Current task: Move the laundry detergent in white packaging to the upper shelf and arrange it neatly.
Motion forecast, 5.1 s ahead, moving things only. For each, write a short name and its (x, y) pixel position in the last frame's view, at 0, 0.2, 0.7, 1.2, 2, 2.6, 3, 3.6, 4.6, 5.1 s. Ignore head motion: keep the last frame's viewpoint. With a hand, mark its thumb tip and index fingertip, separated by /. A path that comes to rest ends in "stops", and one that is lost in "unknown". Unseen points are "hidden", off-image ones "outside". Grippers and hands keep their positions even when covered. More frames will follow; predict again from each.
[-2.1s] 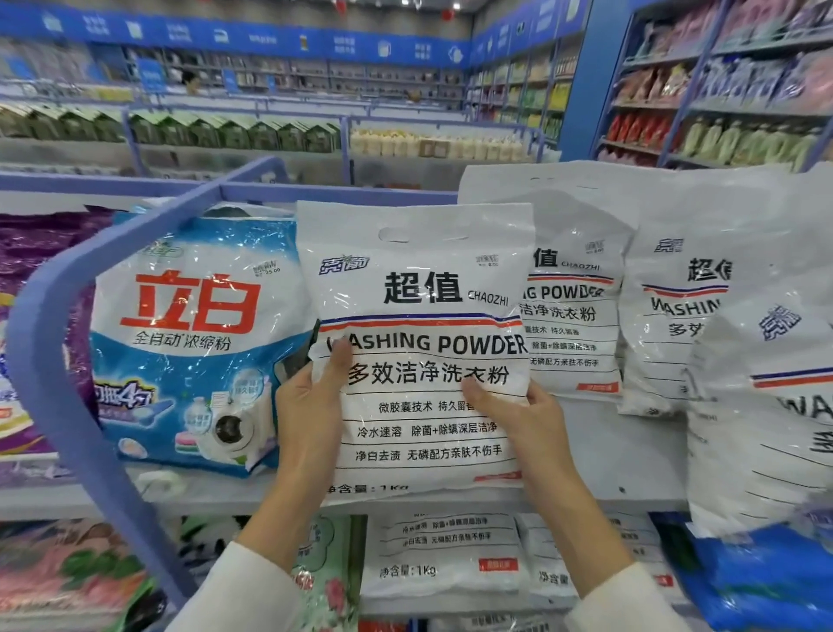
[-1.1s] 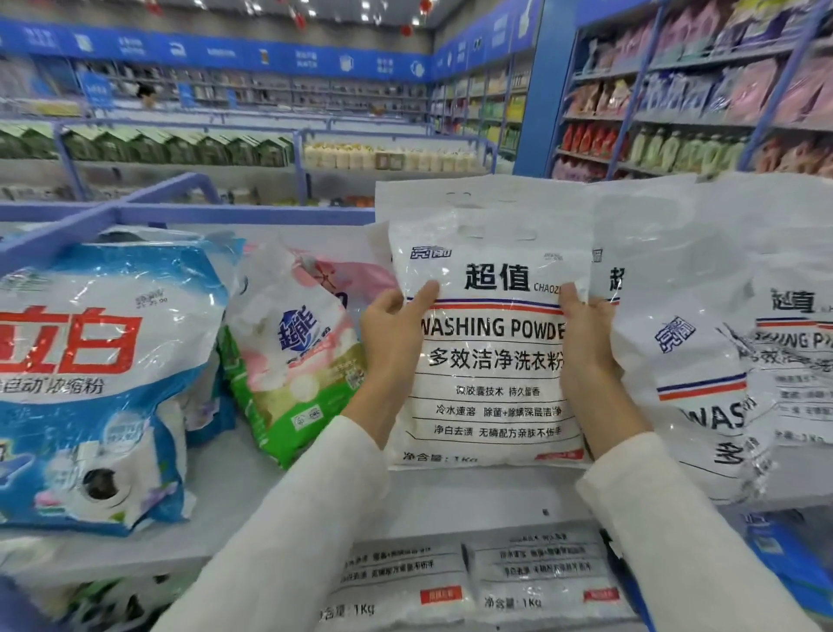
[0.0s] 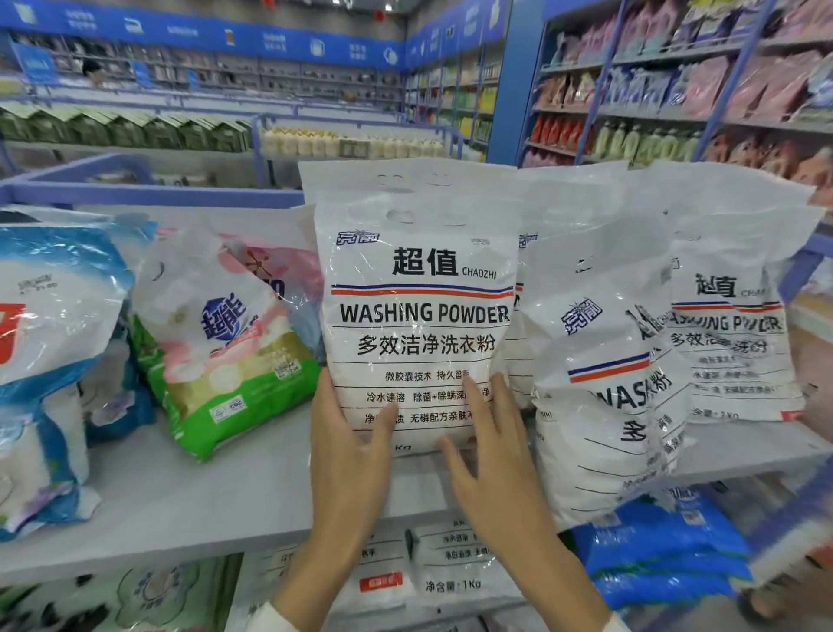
white washing powder bag: (609, 381) (609, 381) (609, 381) (587, 366) (589, 342) (575, 347) (565, 349) (558, 345) (574, 341) (574, 341)
left hand: (396, 402)/(348, 356) (393, 428)/(345, 377) (599, 446)/(518, 368) (578, 287)/(582, 289) (530, 226)/(539, 257) (536, 244)/(537, 278) (537, 240)/(536, 262) (558, 239)/(518, 242) (576, 488)/(561, 442) outside
right hand: (443, 434)/(469, 372) (460, 453)/(466, 404) (660, 453)/(679, 433) (645, 384)/(638, 357) (696, 258)/(675, 276) (702, 307)/(695, 346) (737, 291)/(677, 310) (716, 270)/(693, 271) (646, 459)/(673, 408) unknown

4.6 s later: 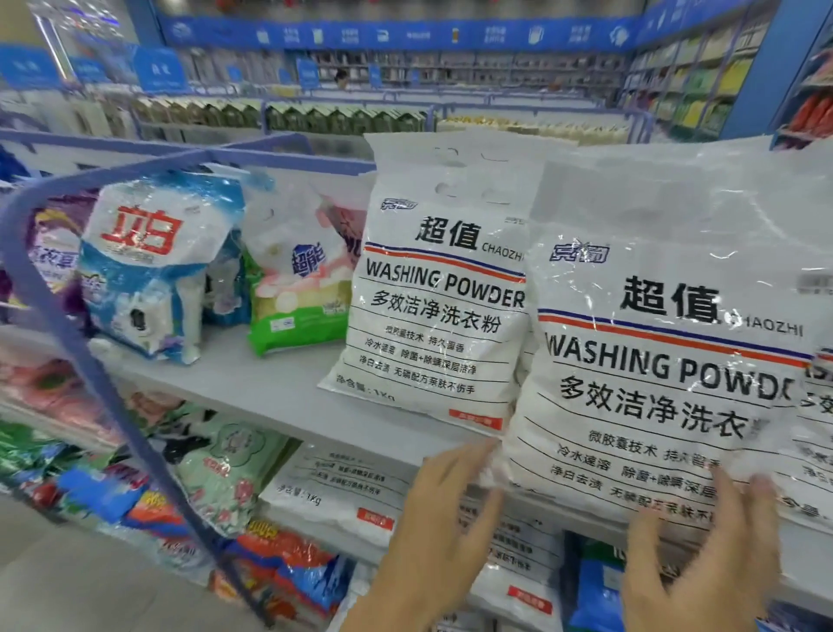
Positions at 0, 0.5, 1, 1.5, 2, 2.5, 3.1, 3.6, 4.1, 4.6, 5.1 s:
white, pink and green soap powder bag: (299, 271) (299, 271) (299, 271) (293, 273) (255, 291) (230, 285) (242, 285) (192, 261) outside outside outside
left hand: (505, 488)/(504, 434) (106, 599)/(107, 543) (147, 470)/(169, 440) (283, 271)/(259, 294) (234, 289)/(247, 286) (194, 222)/(208, 230) (192, 183)/(206, 195) (99, 179)/(125, 191) outside outside outside

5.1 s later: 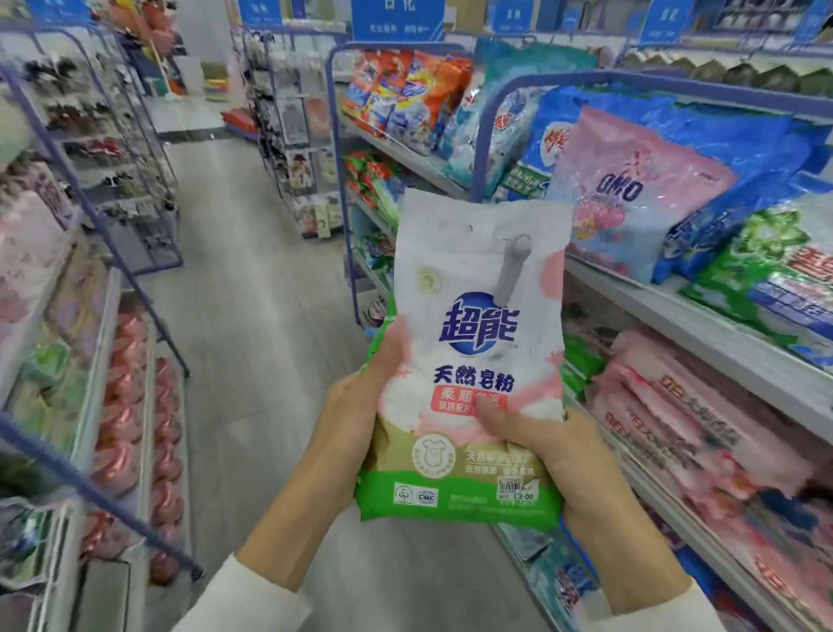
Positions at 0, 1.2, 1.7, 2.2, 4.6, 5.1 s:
white, pink and green soap powder bag: (471, 354) (459, 298) (521, 308) (572, 316) (567, 336) (567, 336)
left hand: (406, 326)/(434, 360) (435, 300)/(453, 297) unknown
right hand: (473, 419)/(472, 402) (445, 296)/(465, 317) unknown

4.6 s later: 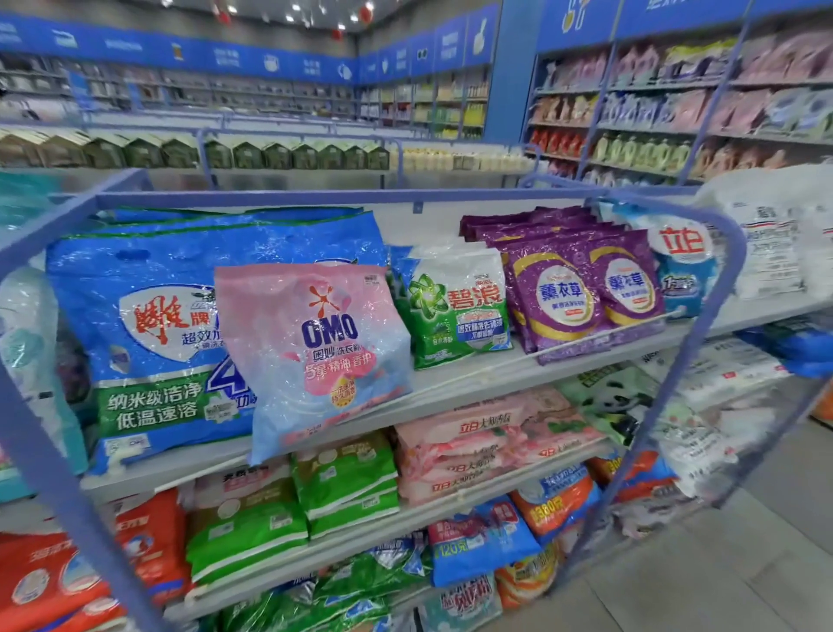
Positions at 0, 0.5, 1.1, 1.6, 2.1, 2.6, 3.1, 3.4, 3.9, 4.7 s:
pink and blue OMO detergent bag: (323, 352) (323, 352) (323, 352) (329, 340) (360, 342) (567, 371) outside outside outside (791, 278)

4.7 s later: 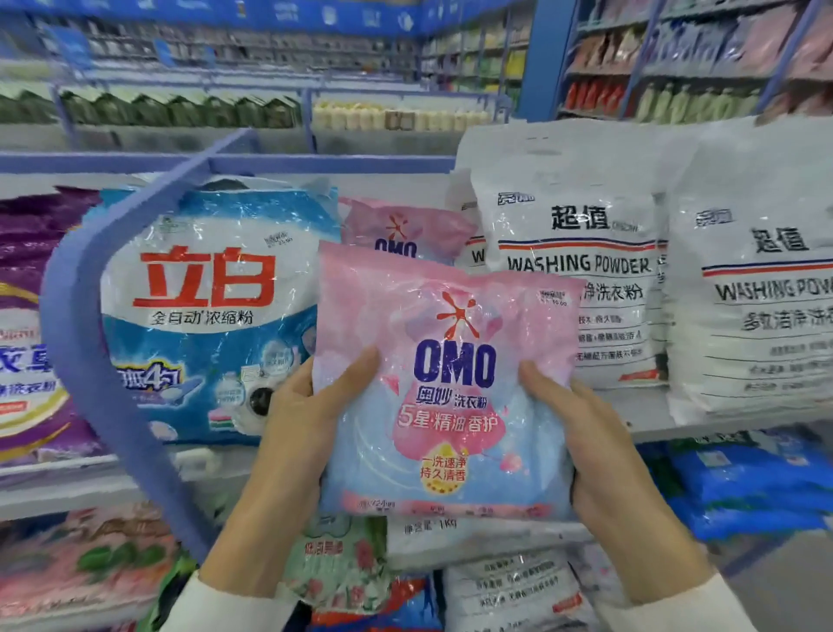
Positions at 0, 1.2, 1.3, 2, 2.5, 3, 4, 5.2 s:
pink and blue OMO detergent bag: (449, 384) (400, 277) (397, 277) (401, 276) (401, 273) (408, 270) (408, 270) hidden
left hand: (378, 359)/(382, 355) (335, 230)/(348, 231) (333, 232)/(349, 239) (383, 290)/(337, 274) (370, 344)/(329, 287) (395, 339)/(348, 299) outside unknown
right hand: (520, 368)/(509, 367) (457, 222)/(465, 218) (459, 220)/(464, 218) (406, 313)/(440, 285) (416, 337)/(448, 290) (428, 360)/(445, 312) outside unknown

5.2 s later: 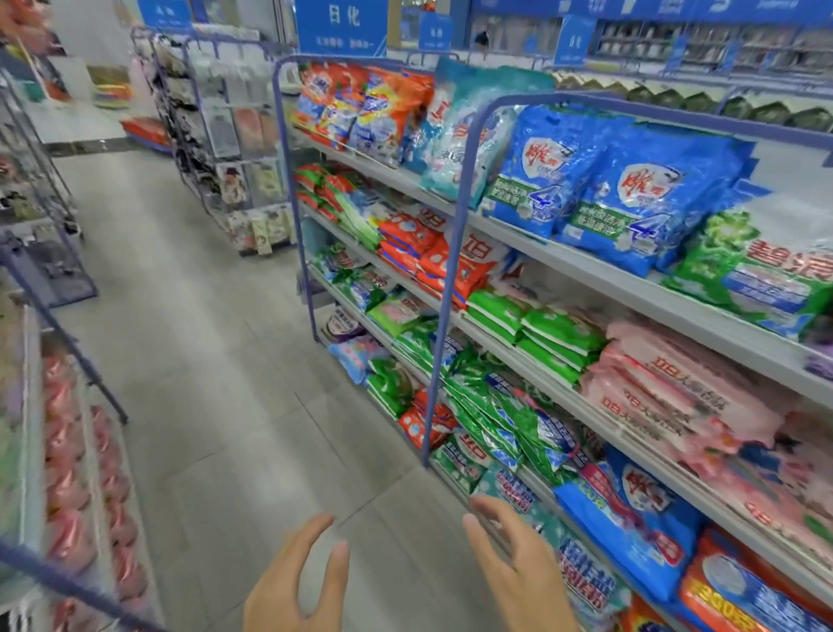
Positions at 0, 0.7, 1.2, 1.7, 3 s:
left hand: (347, 556)/(344, 518) (255, 307)/(257, 301) (226, 244)/(236, 243) (243, 219)/(252, 222) (316, 188)/(322, 181)
right hand: (464, 521)/(463, 499) (338, 311)/(343, 307) (288, 267)/(294, 268) (292, 240)/(298, 242) unknown

